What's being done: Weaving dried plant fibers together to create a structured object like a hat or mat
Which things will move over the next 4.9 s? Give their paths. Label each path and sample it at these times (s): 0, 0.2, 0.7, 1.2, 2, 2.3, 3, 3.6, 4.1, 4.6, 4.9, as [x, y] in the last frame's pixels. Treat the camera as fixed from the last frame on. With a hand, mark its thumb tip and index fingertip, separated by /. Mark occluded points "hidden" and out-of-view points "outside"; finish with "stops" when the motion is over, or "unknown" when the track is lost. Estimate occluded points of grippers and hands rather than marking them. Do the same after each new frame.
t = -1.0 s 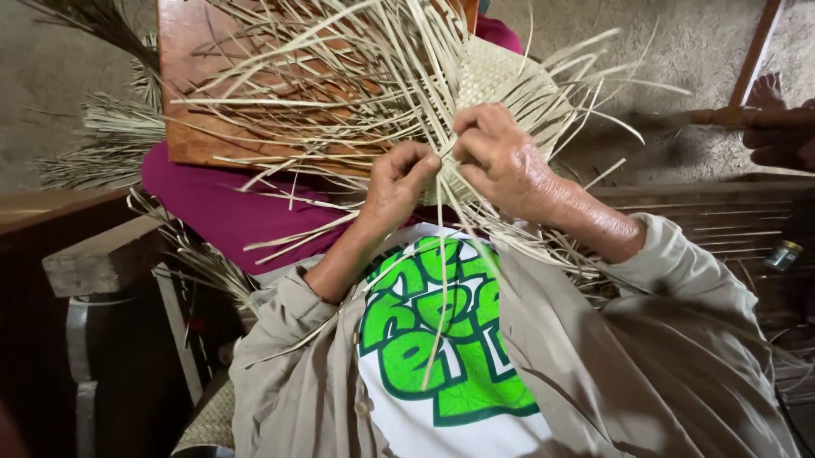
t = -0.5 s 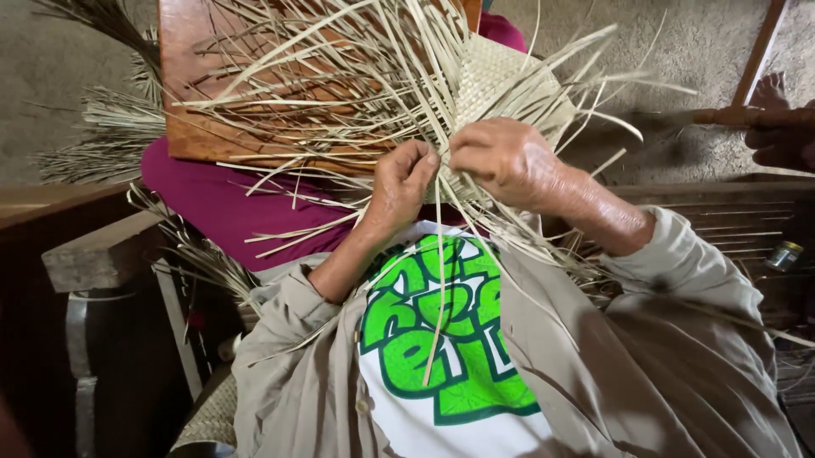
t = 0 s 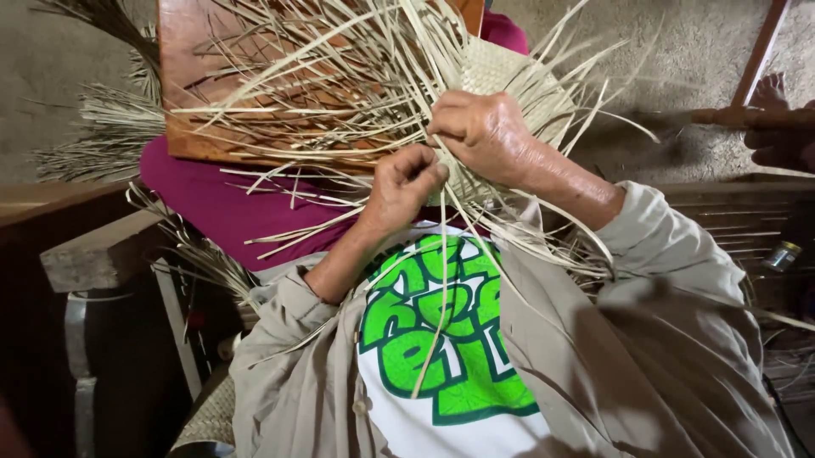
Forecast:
partly woven straw piece with loose strands: [492, 114] [493, 116] [497, 118] [493, 115] [494, 121] [492, 123] [491, 125] [497, 123] [465, 87] [468, 91] [475, 102]
left hand: [448, 173]/[442, 176] [449, 163]/[439, 180] [453, 163]/[445, 169] [444, 148]/[440, 163] [459, 159]/[453, 166] [463, 166]/[455, 162] [455, 166]/[453, 161] [456, 159]/[447, 158] [440, 115]/[432, 127] [433, 116]/[413, 141] [445, 140]/[430, 150]
right hand: [433, 135]/[431, 141] [434, 110]/[434, 130] [453, 149]/[458, 143] [453, 177]/[461, 176] [459, 174]/[468, 175] [452, 161]/[453, 161] [443, 124]/[467, 138] [453, 160]/[464, 156] [426, 157]/[418, 147] [457, 225]/[458, 210] [442, 195]/[473, 192]

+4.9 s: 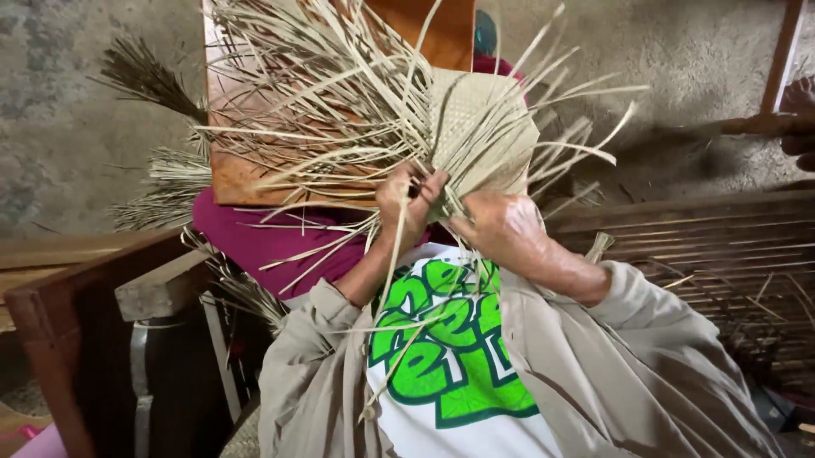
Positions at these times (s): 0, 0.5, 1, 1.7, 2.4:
left hand: [443, 172]/[430, 182] [365, 133]/[363, 140] [436, 156]/[430, 152] [430, 153]/[426, 150] [418, 166]/[416, 164]
right hand: [445, 221]/[474, 217] [451, 197]/[463, 201] [448, 198]/[462, 202] [415, 167]/[428, 163] [428, 194]/[430, 109]

